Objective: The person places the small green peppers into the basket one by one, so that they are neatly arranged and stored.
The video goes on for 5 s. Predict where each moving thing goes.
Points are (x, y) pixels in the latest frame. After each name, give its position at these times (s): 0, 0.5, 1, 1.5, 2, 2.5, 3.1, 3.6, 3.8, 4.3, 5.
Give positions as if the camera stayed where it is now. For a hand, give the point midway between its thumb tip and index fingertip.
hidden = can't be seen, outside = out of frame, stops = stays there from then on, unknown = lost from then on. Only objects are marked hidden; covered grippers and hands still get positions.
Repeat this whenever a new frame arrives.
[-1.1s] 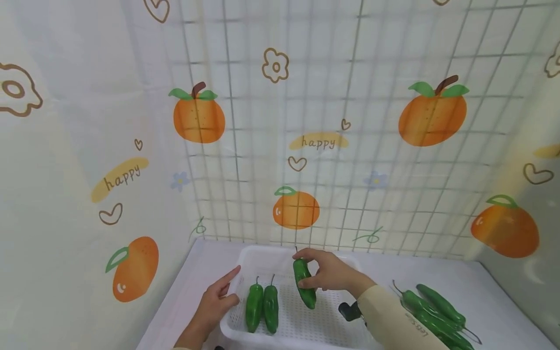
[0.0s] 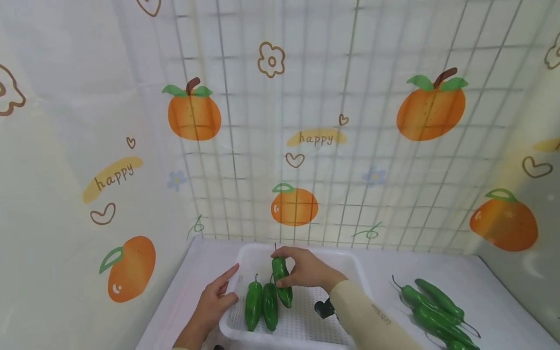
small green pepper: (282, 282) (283, 294) (286, 302) (287, 306) stops
right hand: (292, 268) (293, 279) (297, 287) (298, 290) (298, 290) (298, 289) (298, 289) (299, 287) (299, 287) (307, 282) (366, 284)

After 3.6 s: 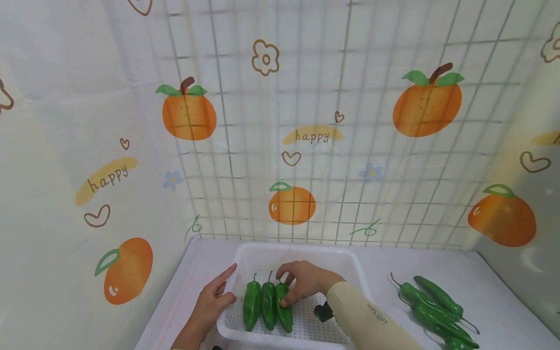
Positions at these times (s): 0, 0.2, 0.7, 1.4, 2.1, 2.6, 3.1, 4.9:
right hand: (297, 286) (297, 286) (305, 281) (364, 282) (439, 334) (463, 343) (462, 348) unknown

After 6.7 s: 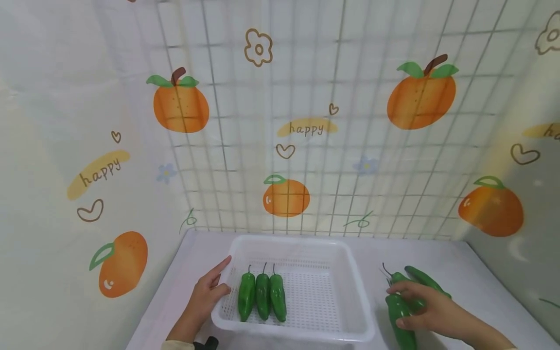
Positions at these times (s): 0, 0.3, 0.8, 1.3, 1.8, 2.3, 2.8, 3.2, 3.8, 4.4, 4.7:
small green pepper: (402, 324) (398, 317) (391, 303) (369, 283) (335, 273) (306, 268) (288, 270) (282, 273) (287, 285) (289, 292) (290, 296)
right hand: (405, 300) (401, 294) (395, 279) (373, 259) (343, 251) (318, 250) (300, 253) (296, 255) (299, 267) (303, 273) (304, 277)

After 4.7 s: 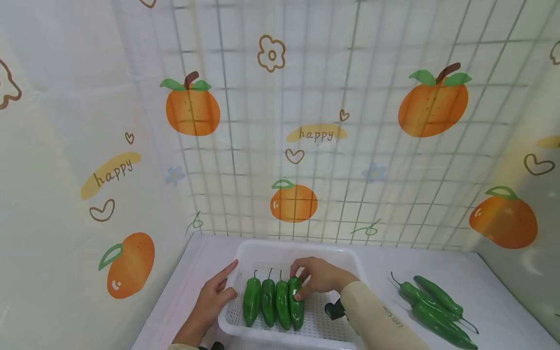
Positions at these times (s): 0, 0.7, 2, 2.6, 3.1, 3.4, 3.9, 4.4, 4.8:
right hand: (311, 283) (313, 285) (314, 277) (362, 270) (410, 295) (424, 305) (436, 313) (441, 320) (441, 322)

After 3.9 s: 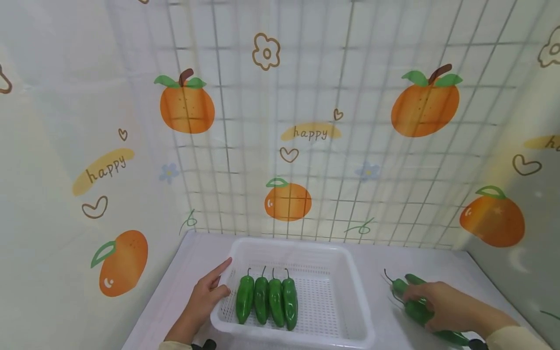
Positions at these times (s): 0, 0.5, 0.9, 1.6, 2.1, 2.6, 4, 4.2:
small green pepper: (432, 322) (435, 325) (433, 326) (432, 328) (428, 326) (423, 325) (371, 285) (352, 278)
right hand: (426, 309) (430, 316) (431, 318) (430, 321) (427, 318) (422, 312) (378, 264) (362, 258)

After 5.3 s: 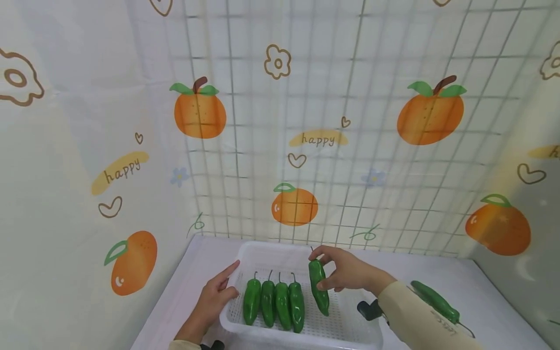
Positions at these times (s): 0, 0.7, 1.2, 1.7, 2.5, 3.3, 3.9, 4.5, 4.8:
small green pepper: (318, 286) (311, 298) (310, 301) (312, 304) (312, 310) stops
right hand: (329, 270) (324, 281) (326, 283) (330, 286) (329, 292) (335, 292) (343, 281) (385, 288) (398, 297)

